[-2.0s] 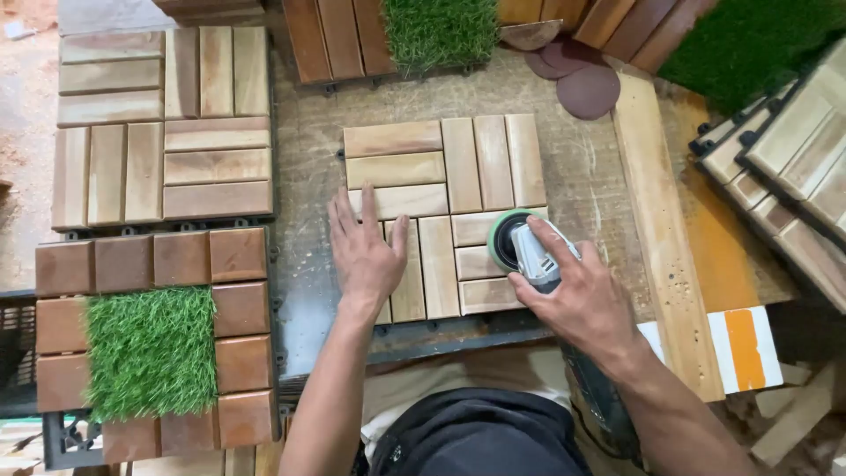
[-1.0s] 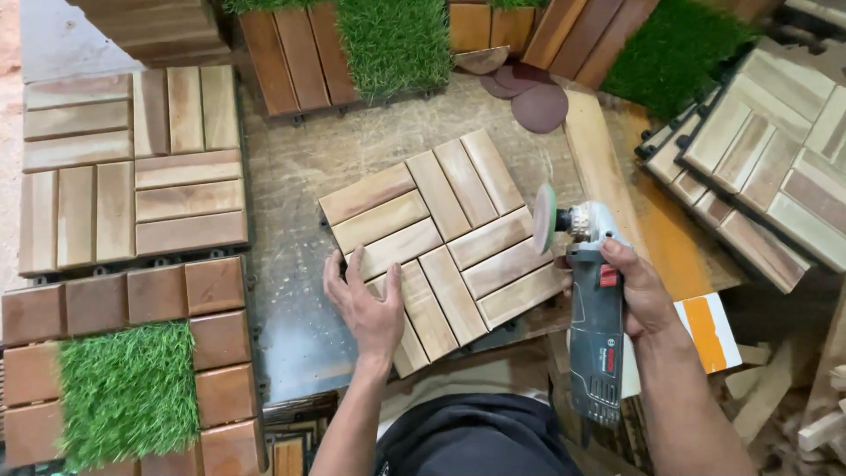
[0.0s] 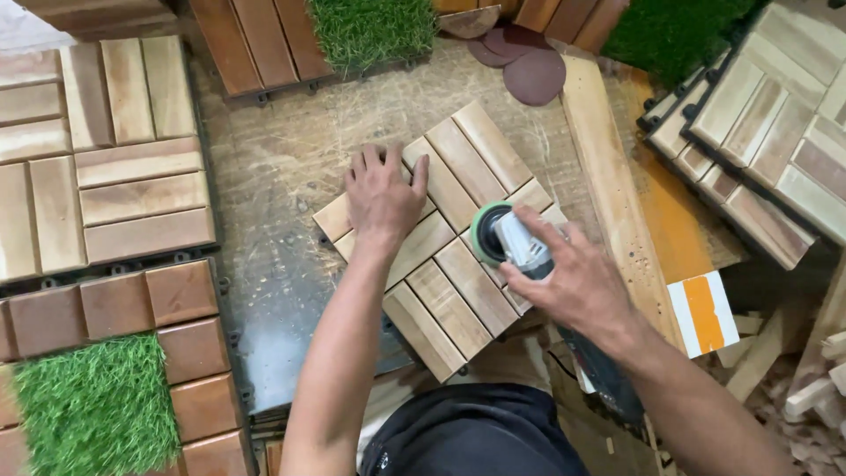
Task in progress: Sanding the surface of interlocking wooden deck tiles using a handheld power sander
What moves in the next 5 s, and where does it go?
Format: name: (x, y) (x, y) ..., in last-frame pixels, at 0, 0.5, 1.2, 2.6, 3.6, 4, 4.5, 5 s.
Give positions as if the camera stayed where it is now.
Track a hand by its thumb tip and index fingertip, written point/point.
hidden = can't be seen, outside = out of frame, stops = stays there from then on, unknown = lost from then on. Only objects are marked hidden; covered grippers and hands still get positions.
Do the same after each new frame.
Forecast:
power sander with green pad: (560, 304) (591, 264) (557, 293) (543, 302) (561, 245) (624, 272) (608, 325) (593, 314)
left hand: (428, 160)/(400, 150) (419, 161)/(399, 148) (415, 158)/(394, 149) stops
right hand: (507, 270)/(521, 209) (536, 225)/(560, 168) (506, 257)/(524, 197) (489, 262)/(503, 202) (506, 208)/(529, 152) (582, 220)/(608, 172) (557, 287)/(579, 225) (541, 275)/(561, 213)

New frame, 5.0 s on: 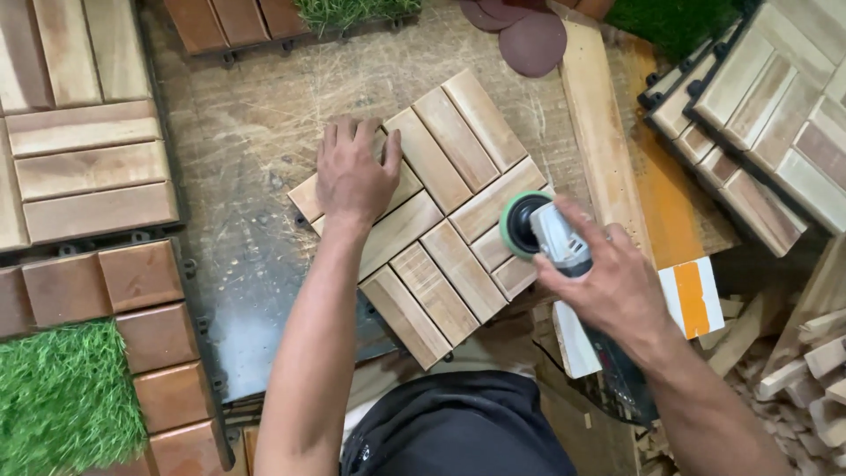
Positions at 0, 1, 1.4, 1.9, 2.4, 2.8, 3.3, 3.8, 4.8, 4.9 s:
power sander with green pad: (588, 304) (618, 272) (578, 309) (612, 273) (578, 299) (600, 278) (588, 286) (557, 300) (560, 283) (547, 294)
right hand: (536, 262)/(559, 196) (579, 220)/(611, 170) (524, 275)/(553, 205) (573, 224)/(606, 169) (523, 261)/(553, 193) (553, 229)/(591, 169) (541, 241)/(573, 177) (510, 259)/(534, 198) (511, 241)/(546, 173) (499, 258)/(529, 187)

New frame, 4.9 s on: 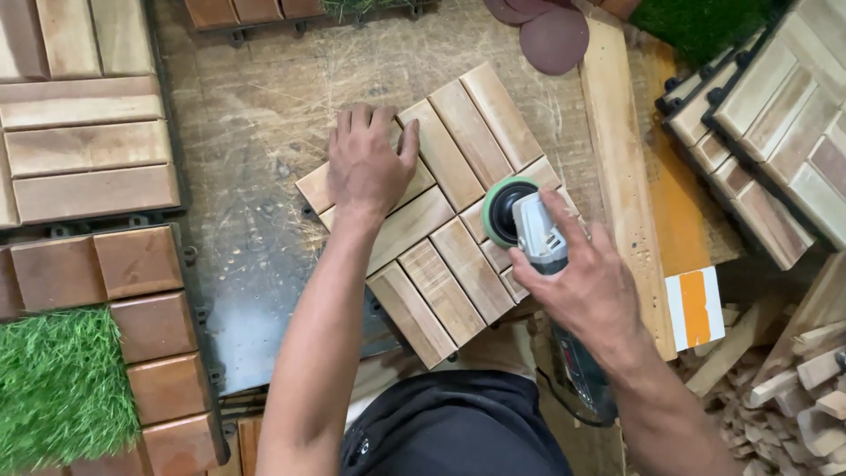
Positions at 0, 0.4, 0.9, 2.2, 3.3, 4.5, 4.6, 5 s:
power sander with green pad: (560, 299) (566, 299) (611, 264) (596, 267) (600, 254) (593, 240) (576, 250) (533, 276)
right hand: (513, 259)/(547, 188) (517, 262)/(551, 188) (578, 209)/(620, 155) (553, 214)/(592, 152) (560, 202)/(593, 141) (545, 188)/(587, 126) (527, 203)/(561, 142) (483, 232)/(508, 168)

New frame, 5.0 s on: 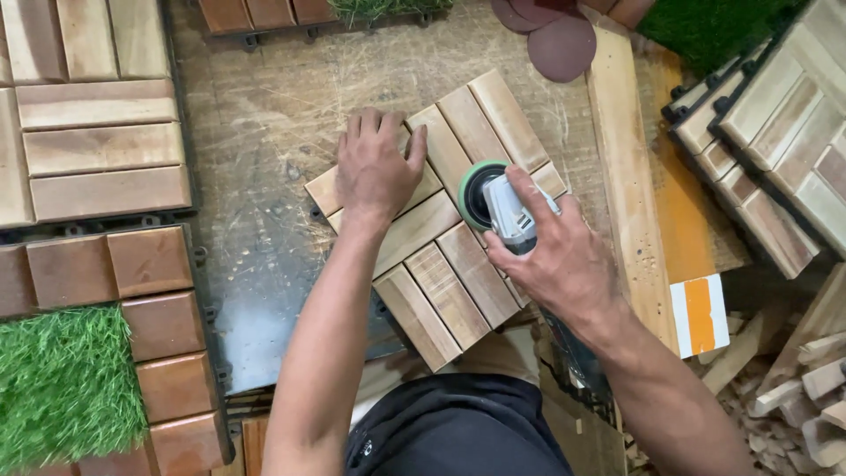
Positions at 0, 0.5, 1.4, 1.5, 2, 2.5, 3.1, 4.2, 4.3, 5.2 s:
power sander with green pad: (538, 282) (598, 244) (549, 297) (556, 290) (603, 264) (598, 282) (603, 273) (618, 304) (630, 301) (620, 315)
right hand: (488, 237)/(514, 174) (548, 190)/(590, 131) (503, 257)/(528, 196) (511, 250)/(537, 188) (559, 210)/(597, 157) (556, 231)/(591, 178) (557, 225)/(598, 171) (574, 256)/(611, 196) (590, 249)/(628, 190) (576, 273)/(619, 211)

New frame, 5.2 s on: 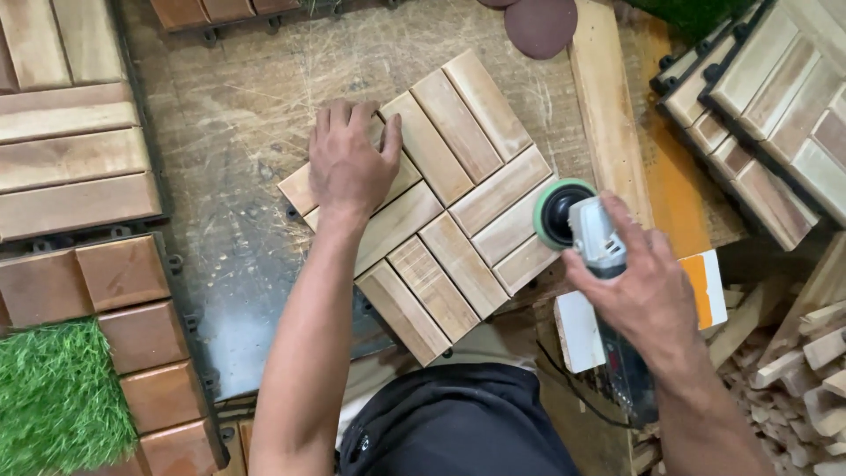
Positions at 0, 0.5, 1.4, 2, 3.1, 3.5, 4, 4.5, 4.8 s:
power sander with green pad: (613, 300) (597, 338) (640, 308) (591, 323) (632, 315) (590, 351) (647, 307) (575, 356) (641, 305)
right hand: (567, 259)/(610, 193) (549, 319)/(583, 242) (600, 259)/(647, 198) (542, 299)/(579, 225) (586, 272)/(634, 208) (538, 339)/(568, 261) (609, 257)/(647, 198) (521, 339)/(546, 265) (598, 254)/(638, 194)

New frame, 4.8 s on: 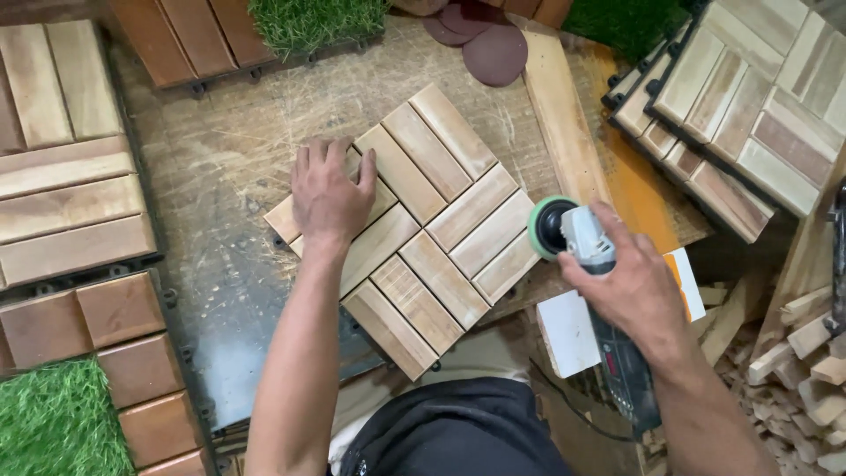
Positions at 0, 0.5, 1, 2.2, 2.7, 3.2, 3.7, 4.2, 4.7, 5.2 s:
light wooden deck tile: (422, 229) (421, 229) (423, 229) (422, 224) (419, 252) (388, 263) (416, 257) (419, 216) stops
power sander with green pad: (608, 304) (538, 342) (578, 263) (508, 294) (600, 280) (601, 284) (569, 278) (589, 269) (559, 274) (519, 284)
left hand: (371, 153)/(351, 141) (371, 151)/(354, 141) (375, 152)/(353, 139) (368, 158)/(347, 140) (351, 239)/(282, 239) (314, 301)/(261, 327) (451, 384)/(393, 305) (419, 252)/(367, 207) (374, 141)/(326, 119) (365, 150)/(320, 130)
right hand: (562, 259)/(595, 202) (488, 331)/(503, 254) (526, 216)/(560, 158) (452, 250)/(467, 186) (554, 231)/(598, 171) (604, 205)/(576, 217) (569, 227)/(532, 233) (525, 232)/(576, 187) (498, 230)/(553, 188) (457, 257)/(505, 205)

